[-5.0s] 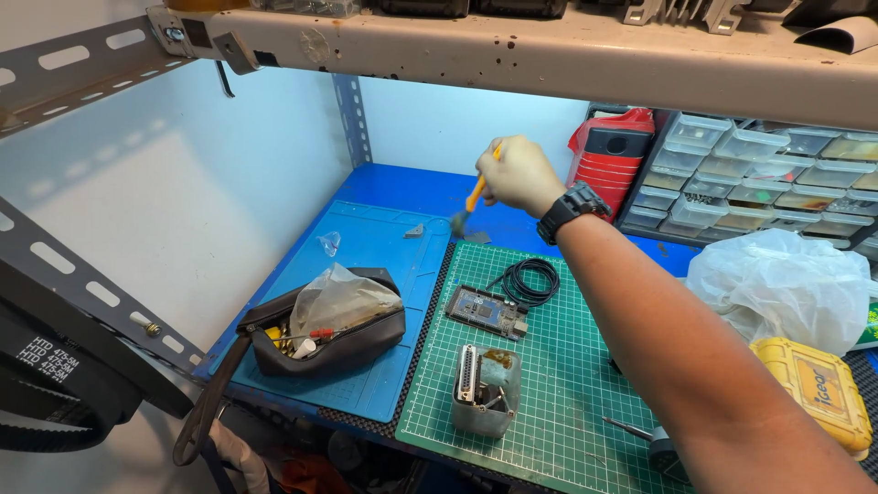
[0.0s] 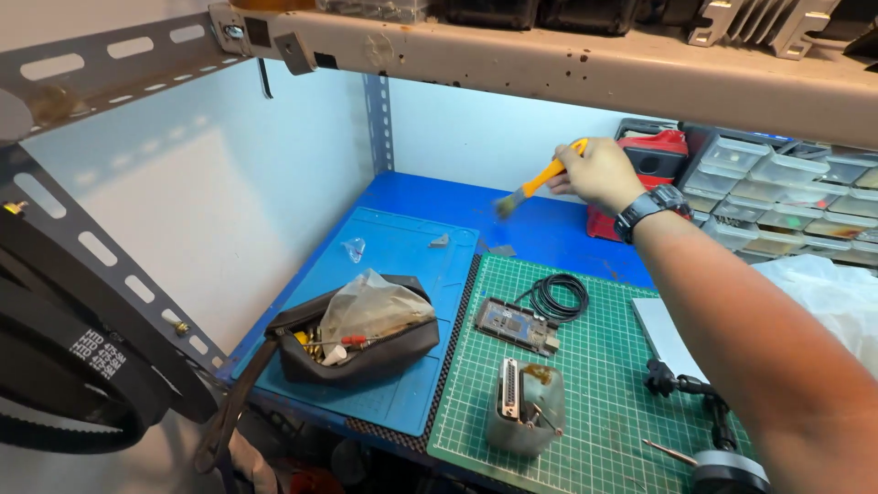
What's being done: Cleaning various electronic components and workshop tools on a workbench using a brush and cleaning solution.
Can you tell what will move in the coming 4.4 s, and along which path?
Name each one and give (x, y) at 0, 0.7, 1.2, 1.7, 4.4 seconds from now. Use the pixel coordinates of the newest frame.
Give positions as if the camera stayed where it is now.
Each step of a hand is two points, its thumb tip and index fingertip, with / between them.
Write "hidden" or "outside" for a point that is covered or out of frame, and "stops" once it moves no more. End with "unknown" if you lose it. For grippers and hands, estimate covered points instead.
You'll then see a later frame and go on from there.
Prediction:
orange-handled paintbrush: (539, 180) (577, 193) (616, 219) (673, 258) (552, 449)
right hand: (550, 163)/(555, 176) (583, 168)/(583, 184) (642, 202)/(655, 210) (713, 248)/(691, 241) outside

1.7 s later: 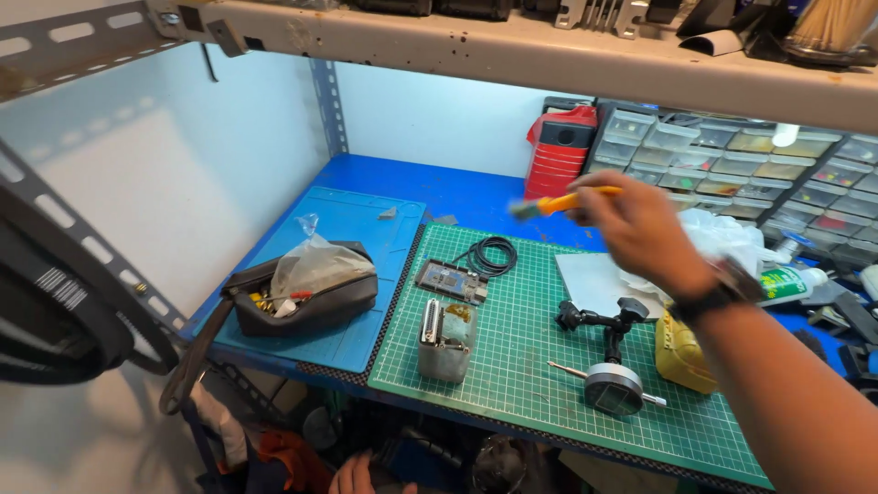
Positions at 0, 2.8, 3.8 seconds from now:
orange-handled paintbrush: (560, 204) (498, 394) (509, 374)
small yellow plastic case: (685, 354) (685, 354) (674, 312)
left hand: (397, 469)/(368, 449) (588, 232)/(577, 210) (733, 373)/(661, 295)
right hand: (584, 193)/(574, 191) (538, 448)/(542, 440) (543, 440)/(538, 413)

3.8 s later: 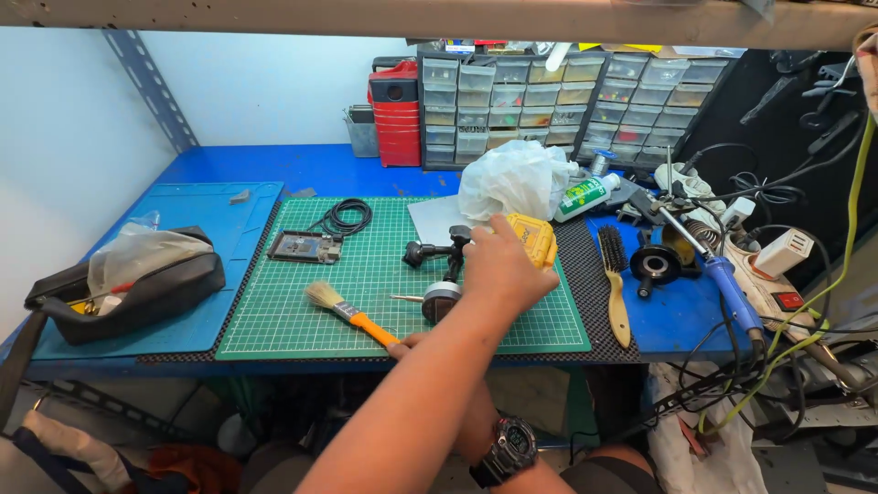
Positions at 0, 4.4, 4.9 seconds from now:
orange-handled paintbrush: (361, 321) (577, 341) (583, 336)
small yellow plastic case: (530, 240) (308, 125) (308, 125)
flat gray metal plate: (442, 220) (471, 224) (452, 201)
left hand: (547, 273)/(488, 222) (448, 240)/(437, 208) (445, 237)/(433, 178)
right hand: (398, 370)/(394, 349) (702, 365)/(697, 346) unknown

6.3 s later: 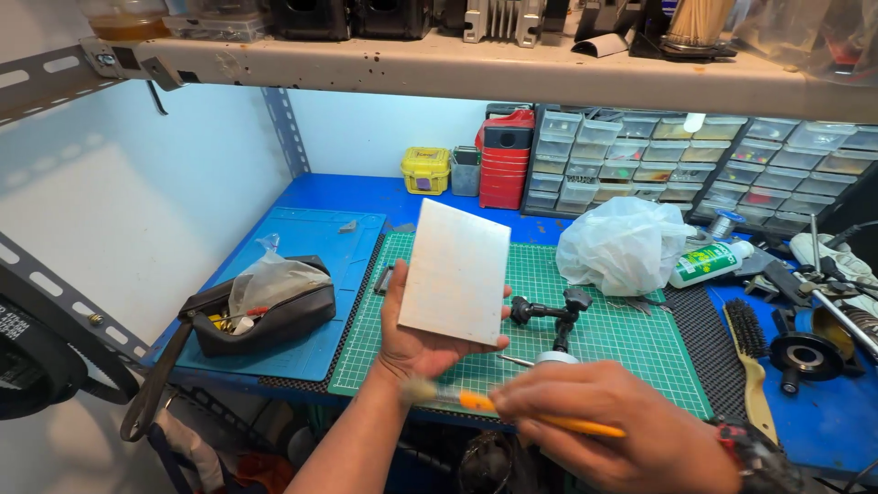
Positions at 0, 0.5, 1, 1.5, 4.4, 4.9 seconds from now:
orange-handled paintbrush: (480, 402) (525, 393) (644, 329) (543, 253) hidden hidden
flat gray metal plate: (457, 272) (455, 276) (469, 272) (499, 291) (377, 179) (380, 181)
left hand: (397, 259)/(481, 249) (396, 265)/(480, 254) (442, 287)/(474, 281) (439, 277)/(480, 263) (370, 199)/(358, 199) (397, 153)/(388, 161)
right hand: (537, 403)/(507, 372) (584, 388)/(560, 367) (735, 373)/(694, 349) (556, 311)/(546, 272) unknown

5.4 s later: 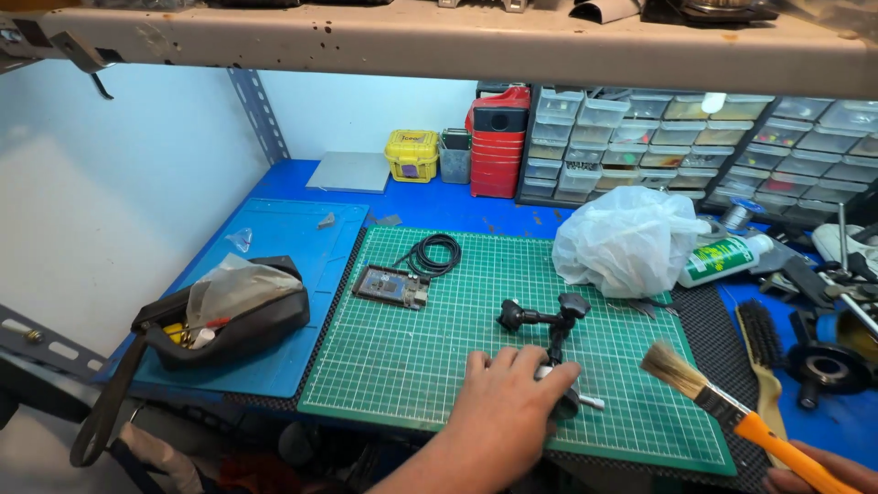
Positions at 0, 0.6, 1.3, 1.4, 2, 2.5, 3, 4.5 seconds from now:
orange-handled paintbrush: (752, 427) (682, 405) (591, 354) (596, 365) stops
digital dial indicator with black articulated arm: (556, 373) (431, 322) (416, 350) (444, 370) (491, 331) (437, 339) (478, 374) (448, 328)
left hand: (551, 428)/(571, 365) (445, 380)/(424, 327) (394, 398)/(389, 341) (425, 422)/(429, 360) (443, 394)/(492, 371) (490, 337)/(469, 285) (513, 366)/(473, 291) (503, 351)/(486, 339)
right hand: (826, 479)/(812, 438) (752, 434)/(723, 414) (587, 425)/(588, 364) (588, 400)/(596, 345) (550, 329)/(552, 307) (517, 359)/(500, 351) (506, 378)/(487, 380) (498, 422)/(502, 391)

